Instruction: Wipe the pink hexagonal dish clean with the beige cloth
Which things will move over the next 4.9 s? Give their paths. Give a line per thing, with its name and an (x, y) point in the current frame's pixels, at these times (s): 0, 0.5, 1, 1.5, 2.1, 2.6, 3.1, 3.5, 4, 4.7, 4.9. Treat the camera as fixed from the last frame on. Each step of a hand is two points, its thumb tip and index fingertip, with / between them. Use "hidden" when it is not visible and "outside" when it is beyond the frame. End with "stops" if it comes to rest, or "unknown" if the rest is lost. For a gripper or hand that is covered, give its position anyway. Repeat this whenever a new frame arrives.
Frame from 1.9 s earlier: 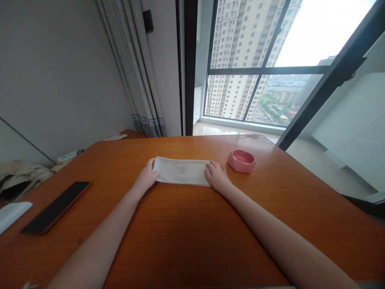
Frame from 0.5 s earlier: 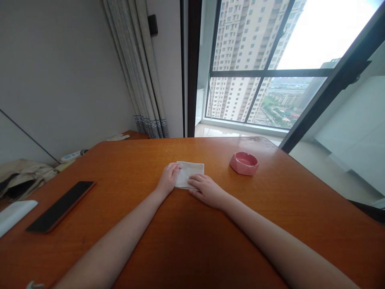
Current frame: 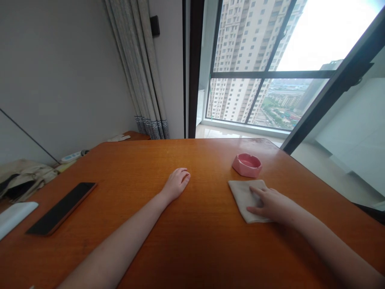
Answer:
beige cloth: (253, 200) (274, 201) (274, 201) (274, 201) (274, 201) (274, 201) (274, 201) (274, 201) (270, 203) (208, 198) (195, 203)
pink hexagonal dish: (247, 165) (247, 165) (247, 165) (247, 165) (246, 163) (200, 174) (144, 158) (138, 162) stops
left hand: (190, 176)/(191, 177) (194, 188)/(198, 187) (196, 193)/(200, 193) (197, 193)/(202, 191) (198, 192)/(202, 190) (199, 192)/(198, 187) (153, 167)/(147, 162) (147, 169)/(141, 164) (145, 170)/(141, 165) (208, 206)/(210, 188) (194, 213)/(196, 191)
right hand: (247, 207)/(247, 189) (209, 188)/(203, 171) (195, 188)/(184, 181) (195, 187)/(185, 179) (240, 169)/(243, 170) (199, 192)/(200, 189) (220, 174)/(217, 172) (226, 175)/(226, 177) (249, 191)/(238, 182) (216, 174)/(214, 166) (215, 177)/(214, 171)

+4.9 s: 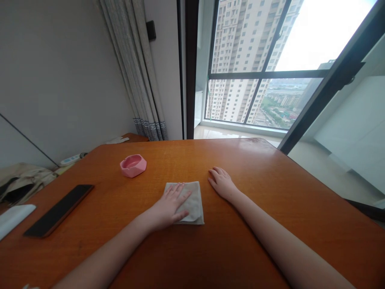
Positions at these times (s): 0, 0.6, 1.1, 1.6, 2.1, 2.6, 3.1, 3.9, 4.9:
beige cloth: (185, 202) (119, 205) (114, 204) (114, 204) (114, 204) (114, 204) (114, 204) (114, 204) (133, 203)
pink hexagonal dish: (133, 165) (133, 165) (133, 165) (133, 165) (133, 165) (134, 164) (142, 159) (191, 170) (191, 168)
left hand: (187, 213)/(191, 192) (114, 210)/(129, 196) (194, 187)/(197, 183) (196, 186)/(198, 187) (196, 185)/(198, 186) (142, 170)/(136, 162) (150, 167)/(147, 166) (194, 182)/(194, 180) (137, 188)/(135, 186)
right hand: (210, 178)/(209, 171) (209, 177)/(209, 171) (200, 178)/(195, 168) (198, 180)/(198, 183) (198, 180)/(198, 182) (200, 175)/(198, 174) (200, 174)/(199, 175) (203, 168)/(200, 171) (207, 166)/(204, 166)

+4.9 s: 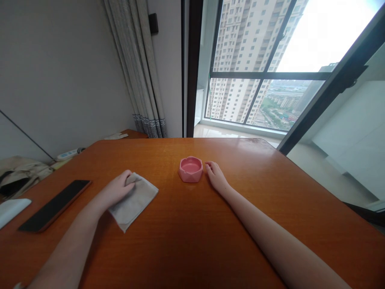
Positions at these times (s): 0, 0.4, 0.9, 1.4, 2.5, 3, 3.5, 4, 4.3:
beige cloth: (132, 201) (188, 188) (189, 165) (191, 169) stops
pink hexagonal dish: (191, 169) (191, 169) (189, 173) hidden (188, 162) stops
left hand: (136, 185)/(134, 183) (194, 168)/(193, 165) (184, 165)/(185, 160) unknown
right hand: (207, 165)/(204, 165) (191, 181)/(187, 178) (192, 174)/(187, 171) (186, 180)/(189, 175) (188, 176)/(186, 177) stops

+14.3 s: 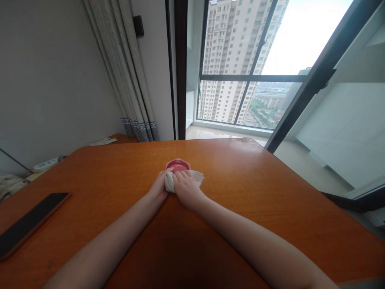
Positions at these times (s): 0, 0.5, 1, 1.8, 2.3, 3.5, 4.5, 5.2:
beige cloth: (182, 180) (183, 179) (186, 173) (192, 163) (192, 164) (190, 163) (188, 165) (189, 162)

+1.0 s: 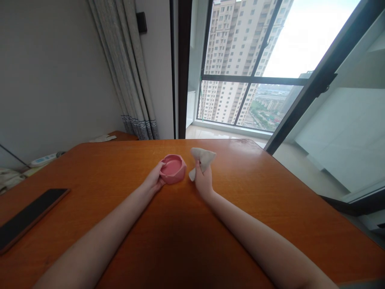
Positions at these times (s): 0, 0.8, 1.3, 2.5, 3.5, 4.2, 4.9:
beige cloth: (187, 172) (192, 162) (193, 163) (191, 162) (189, 164) (190, 161) (190, 161)

